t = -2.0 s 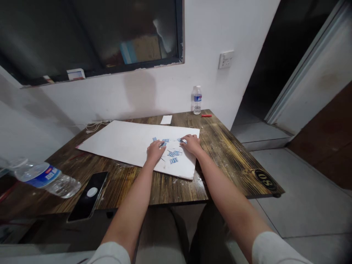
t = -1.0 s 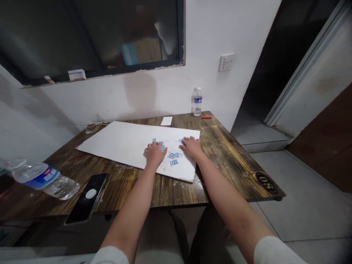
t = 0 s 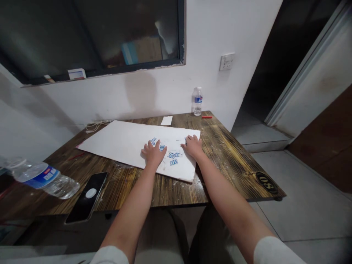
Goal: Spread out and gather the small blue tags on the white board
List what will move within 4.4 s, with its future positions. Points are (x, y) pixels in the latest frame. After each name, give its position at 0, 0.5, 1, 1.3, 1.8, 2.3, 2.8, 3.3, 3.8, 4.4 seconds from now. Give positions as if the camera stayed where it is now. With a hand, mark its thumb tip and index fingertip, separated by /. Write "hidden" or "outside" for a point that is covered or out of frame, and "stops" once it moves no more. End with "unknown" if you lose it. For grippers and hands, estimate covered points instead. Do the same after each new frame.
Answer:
left hand: (166, 147)/(160, 142) (166, 147)/(162, 142) (173, 150)/(174, 145) (175, 152)/(178, 150) (176, 154)/(179, 153) (177, 157)/(178, 148) (166, 146)/(169, 143) (159, 139)/(157, 143) (151, 139)/(155, 140) (160, 158)/(162, 154)
right hand: (182, 144)/(185, 139) (187, 138)/(188, 135) (185, 145)/(190, 138) (185, 144)/(190, 143) (190, 141)/(191, 142) (187, 150)/(191, 144) (186, 140)/(188, 141) (183, 134)/(185, 139) (182, 134)/(186, 143) (180, 140)/(182, 143)

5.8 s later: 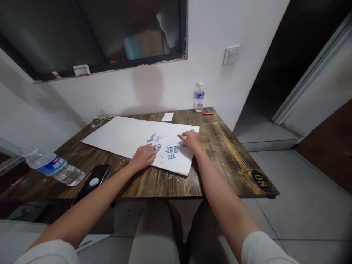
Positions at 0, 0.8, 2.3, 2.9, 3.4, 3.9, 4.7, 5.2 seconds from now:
left hand: (155, 156)/(158, 154) (162, 160)/(165, 154) (169, 158)/(169, 154) (168, 158)/(167, 156) (167, 157)/(168, 154) (171, 162)/(174, 150) (171, 160)/(169, 151) (172, 161)/(170, 152)
right hand: (178, 135)/(180, 139) (175, 150)/(174, 144) (170, 151)/(169, 145) (169, 152)/(170, 152) (170, 150)/(174, 152) (176, 139)/(178, 144) (178, 150)/(179, 144) (179, 148)/(178, 145)

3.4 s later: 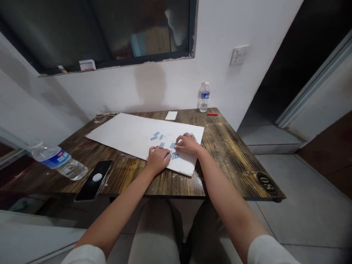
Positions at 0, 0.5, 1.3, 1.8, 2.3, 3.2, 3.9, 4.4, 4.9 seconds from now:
small blue tag: hidden hidden (183, 144) (183, 144) (185, 149) (188, 158) (200, 153) stops
small blue tag: (173, 146) (176, 146) (182, 147) stops
left hand: (171, 155)/(171, 152) (174, 160)/(178, 148) (174, 158)/(172, 150) (175, 159)/(174, 150) (175, 159)/(174, 152) (171, 153)/(170, 149) (173, 156)/(175, 154) (178, 158)/(181, 154) (169, 141)/(173, 142)
right hand: (174, 148)/(177, 150) (180, 137)/(181, 143) (182, 149)/(183, 142) (183, 147)/(182, 144) (183, 147)/(182, 146) (189, 158)/(187, 157) (199, 149)/(196, 146) (199, 140)/(198, 139) (203, 136)/(201, 138)

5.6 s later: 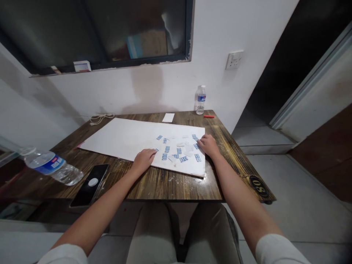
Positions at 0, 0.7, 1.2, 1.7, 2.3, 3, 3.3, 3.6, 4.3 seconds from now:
small blue tag: (156, 150) (160, 147) (162, 145) (161, 144) (161, 145) hidden hidden hidden hidden
left hand: (154, 155)/(157, 151) (151, 152)/(153, 151) (160, 144)/(160, 146) (157, 142)/(160, 139) (159, 142)/(160, 140) (162, 143)/(165, 140) (172, 148)/(176, 144) (179, 149)/(181, 147) (174, 155)/(176, 155)
right hand: (198, 140)/(198, 144) (198, 140)/(198, 143) (200, 140)/(200, 143) (197, 141)/(194, 140) (196, 141)/(193, 139) (198, 138)/(195, 144) (194, 140)/(190, 142) (192, 142)/(188, 144) (189, 147)/(190, 137)

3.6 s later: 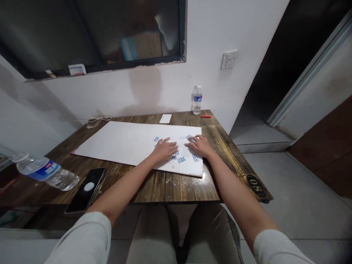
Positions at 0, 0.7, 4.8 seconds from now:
left hand: (176, 151)/(178, 149) (171, 157)/(173, 157) (129, 173)/(117, 158)
right hand: (189, 143)/(185, 145) (186, 148)/(187, 138) (212, 148)/(210, 142)

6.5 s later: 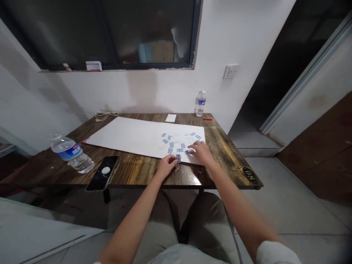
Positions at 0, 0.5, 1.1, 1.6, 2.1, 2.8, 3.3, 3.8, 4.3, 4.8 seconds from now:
small blue tag: (178, 158) (178, 158) (176, 156) (177, 157) (175, 155) (175, 155) (172, 153) stops
small blue tag: (188, 152) (187, 154) (186, 154) (187, 154) (179, 152) (178, 153) (172, 153) stops
left hand: (179, 161)/(177, 160) (179, 161)/(177, 161) (177, 159)/(174, 159) (178, 160)/(175, 160) (176, 158)/(174, 159) (176, 157)/(173, 158) (173, 155)/(170, 156) stops
right hand: (190, 151)/(188, 148) (189, 157)/(188, 153) (189, 154)/(187, 153) (188, 158)/(188, 154) (180, 152)/(183, 154) (177, 154)/(180, 157) (181, 150)/(182, 153) (184, 151)/(183, 149) (184, 152)/(183, 149) (187, 151)/(182, 151)

